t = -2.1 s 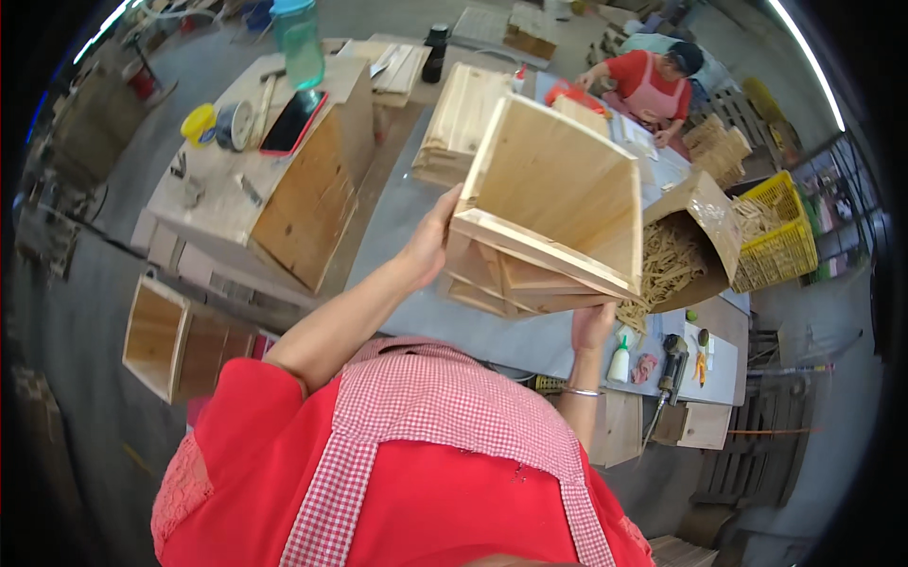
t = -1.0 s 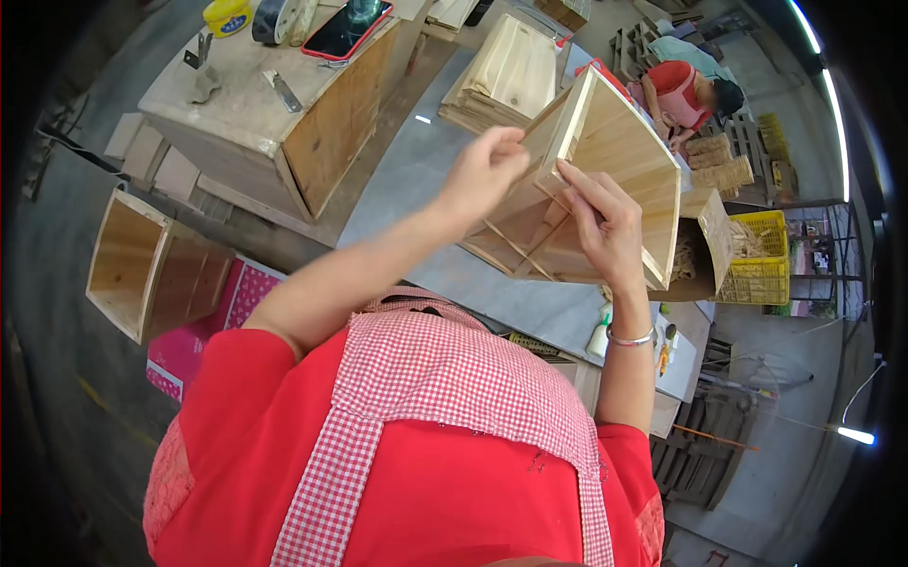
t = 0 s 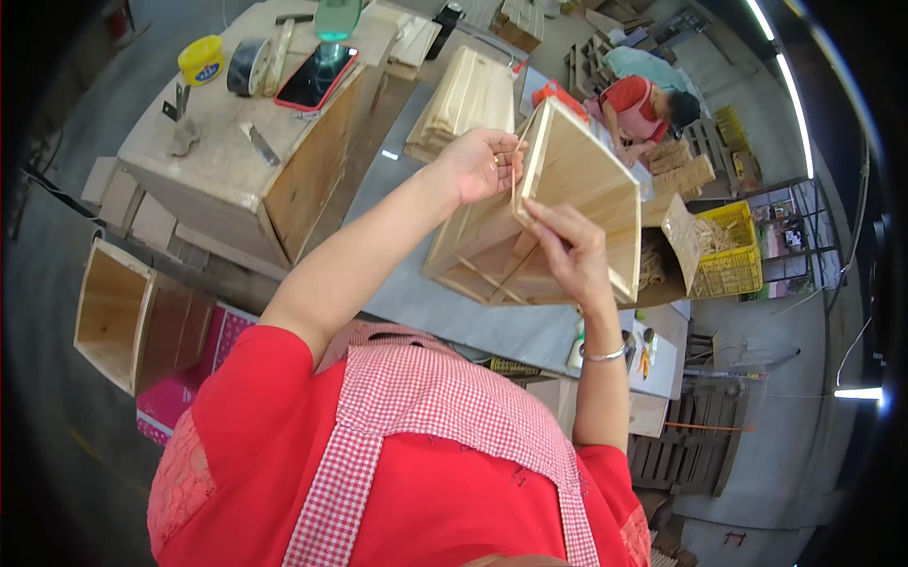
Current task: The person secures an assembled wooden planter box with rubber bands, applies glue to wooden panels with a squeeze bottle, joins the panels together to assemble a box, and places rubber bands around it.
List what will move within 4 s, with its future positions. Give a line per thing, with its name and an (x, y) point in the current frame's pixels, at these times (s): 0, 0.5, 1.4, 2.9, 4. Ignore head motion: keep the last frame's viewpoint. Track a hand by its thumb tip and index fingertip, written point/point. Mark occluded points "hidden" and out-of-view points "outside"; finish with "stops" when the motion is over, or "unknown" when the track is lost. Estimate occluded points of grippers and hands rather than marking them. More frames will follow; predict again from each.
assembled wooden planter box: (546, 213) (551, 196) (567, 208) (533, 199) (572, 214)
tan rubber band: (514, 184) (521, 162) (498, 159) hidden hidden
left hand: (512, 136)/(518, 139) (540, 93)/(539, 96) (549, 115)/(540, 103) (613, 195)/(610, 166) (645, 237)/(648, 205)
right hand: (540, 228)/(531, 204) (540, 234)/(531, 207) (532, 239)/(524, 212) (616, 177)/(607, 175) (615, 287)/(616, 275)

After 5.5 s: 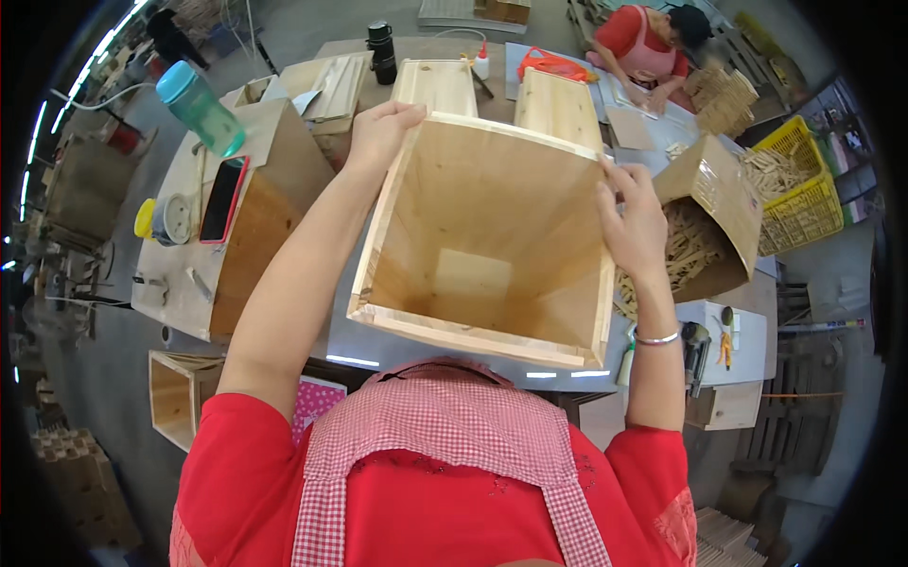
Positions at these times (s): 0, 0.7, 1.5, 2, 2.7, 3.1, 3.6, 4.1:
assembled wooden planter box: (490, 241) (437, 294) (260, 519) (218, 483) stops
left hand: (422, 108)/(423, 117) (345, 295)/(341, 300) (290, 553)/(290, 546) (231, 500)/(234, 492) (283, 444)/(282, 427) (411, 382)/(435, 374) (451, 387)/(470, 371) (456, 369)/(468, 348)
right hand: (603, 188)/(602, 163) (569, 266)/(555, 221) (309, 404)/(300, 397) (417, 362)/(417, 359) (476, 439)/(481, 440) (452, 461)/(457, 453) (473, 416)/(476, 408) (614, 402)/(611, 408)

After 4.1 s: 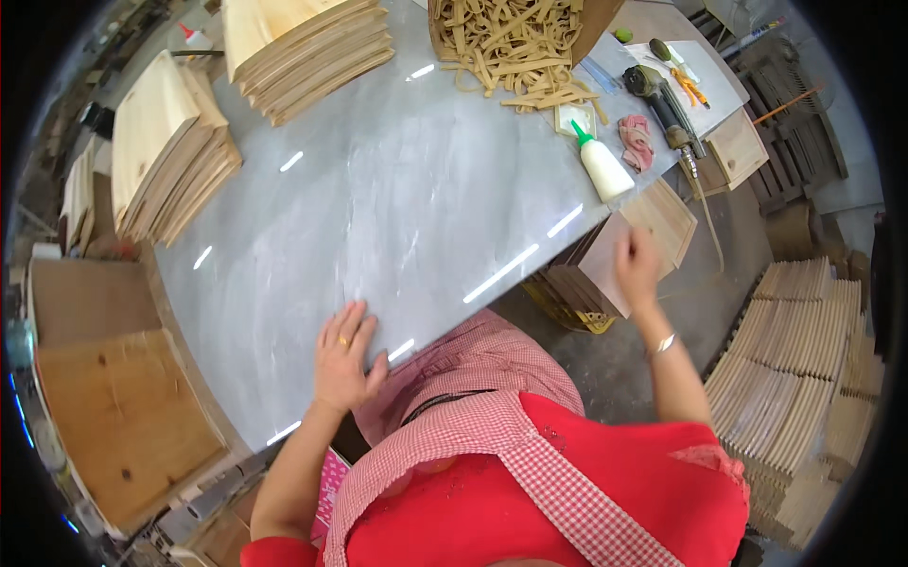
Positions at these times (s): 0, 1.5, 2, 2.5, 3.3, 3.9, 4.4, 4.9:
tapered wooden panel: (284, 21) (284, 21) (284, 21) (243, 12) (297, 140) (350, 343) (325, 364) (307, 395)
tapered wooden panel with two dark knots: hidden hidden hidden hidden hidden hidden (416, 308) (408, 359)
left hand: (380, 356)/(370, 320) (357, 330)/(429, 276) (362, 318)/(374, 292) (237, 74)/(231, 94) (309, 228)/(319, 208) (349, 421)/(341, 396) (343, 445)/(307, 440) (345, 460)/(328, 444)
right hand: (621, 235)/(622, 244) (396, 294)/(382, 283) (631, 136)/(636, 123) (360, 3)/outside (409, 215)/(441, 212) (422, 256)/(421, 241) (299, 182)/(310, 161) (392, 128)/(382, 107)

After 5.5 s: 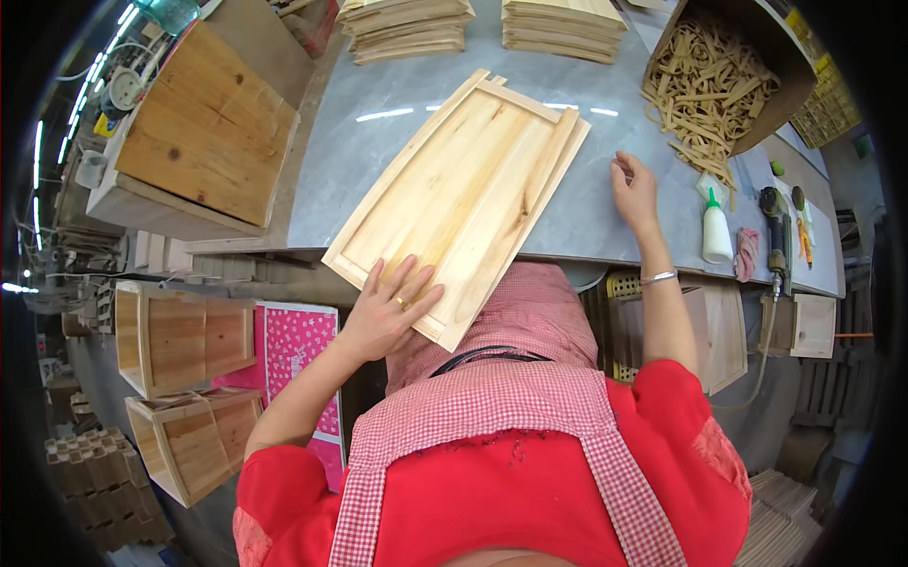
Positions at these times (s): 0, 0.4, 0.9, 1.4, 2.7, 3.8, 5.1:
tapered wooden panel: (454, 206) (459, 162) (522, 187) (566, 207) (562, 201) (566, 141) (546, 207)
tapered wooden panel with two dark knots: (556, 173) (524, 180) (487, 188) (470, 181) (470, 178) (478, 198) (511, 228)
pale tapered wooden panel: outside outside outside outside hidden outside (436, 192)
left hand: (412, 314)/(438, 288) (400, 271)/(390, 241) (411, 224)/(422, 219) (424, 264)/(423, 266) (434, 247)/(419, 236) (414, 11)/(407, 5) (339, 252)/(348, 235)
right hand: (613, 166)/(617, 154) (611, 165)/(613, 151) (607, 127)/(610, 113) (549, 103)/(561, 95) (553, 99)/(561, 92) (559, 114)/(567, 97) (580, 84)/(573, 89)

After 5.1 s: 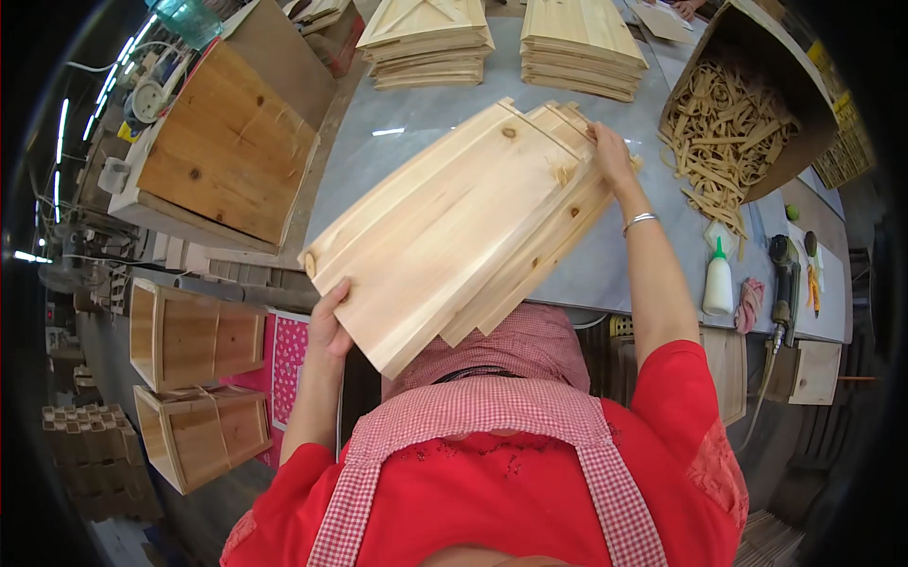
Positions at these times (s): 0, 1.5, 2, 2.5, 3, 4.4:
tapered wooden panel: (546, 255) (565, 245) (548, 255) (541, 259) (538, 259) (542, 273)
pale tapered wooden panel: (440, 234) (456, 230) (482, 276) (478, 277) (478, 272) (482, 279)
tapered wooden panel with edge knots: (426, 20) (314, 43) (423, 230) (417, 230) (423, 223) (435, 225)
left hand: (345, 283)/(356, 264) (280, 94)/(266, 88) (331, 270)/(346, 264) (358, 287)/(355, 277) (356, 287)/(355, 279) (329, 279)/(299, 268)
right hand: (594, 123)/(588, 127) (566, 154)/(582, 140) (584, 129)/(582, 127) (508, 150)/(521, 134) (512, 150)/(523, 139) (580, 171)/(596, 152)

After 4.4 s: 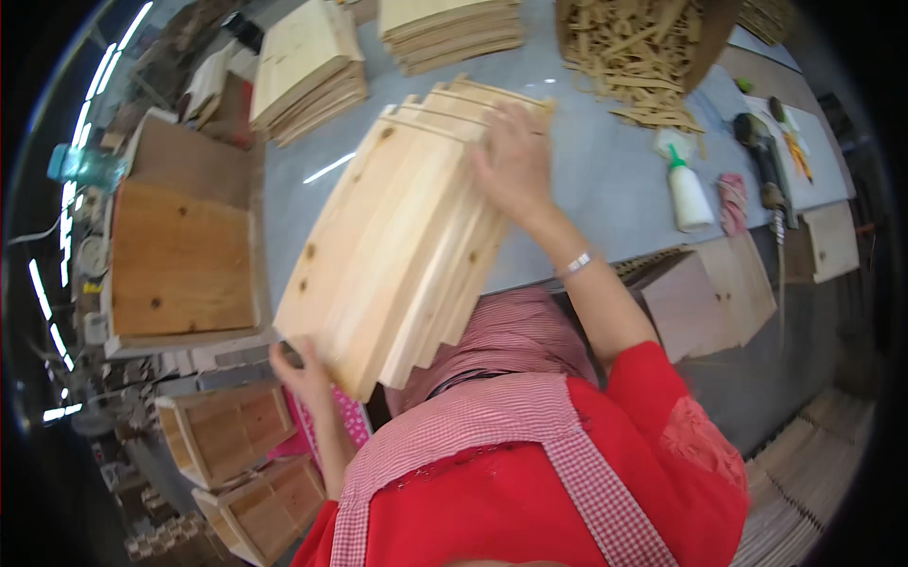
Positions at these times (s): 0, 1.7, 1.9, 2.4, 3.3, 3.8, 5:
tapered wooden panel: (482, 262) (507, 227) stops
tapered wooden panel with two dark knots: (454, 276) (476, 265) stops
pale tapered wooden panel: (428, 291) (448, 296) stops
tapered wooden panel with edge knots: (372, 255) (352, 249) stops
white glue bottle with green nozzle: (688, 194) (524, 80) (575, 94) (472, 84) (440, 95) (525, 105) (556, 152)
left hand: (303, 341)/(276, 341) (448, 209)/(430, 168) (447, 207)/(428, 167) (449, 206)/(433, 168) (434, 199)/(417, 168) (426, 196)/(415, 168) (428, 195)/(417, 168)
right hand: (479, 143)/(487, 116) (525, 86)/(536, 58) (574, 100)/(584, 74) (474, 88)/(492, 66) (441, 99)/(459, 72) (523, 108)/(538, 82) (562, 147)/(579, 140)

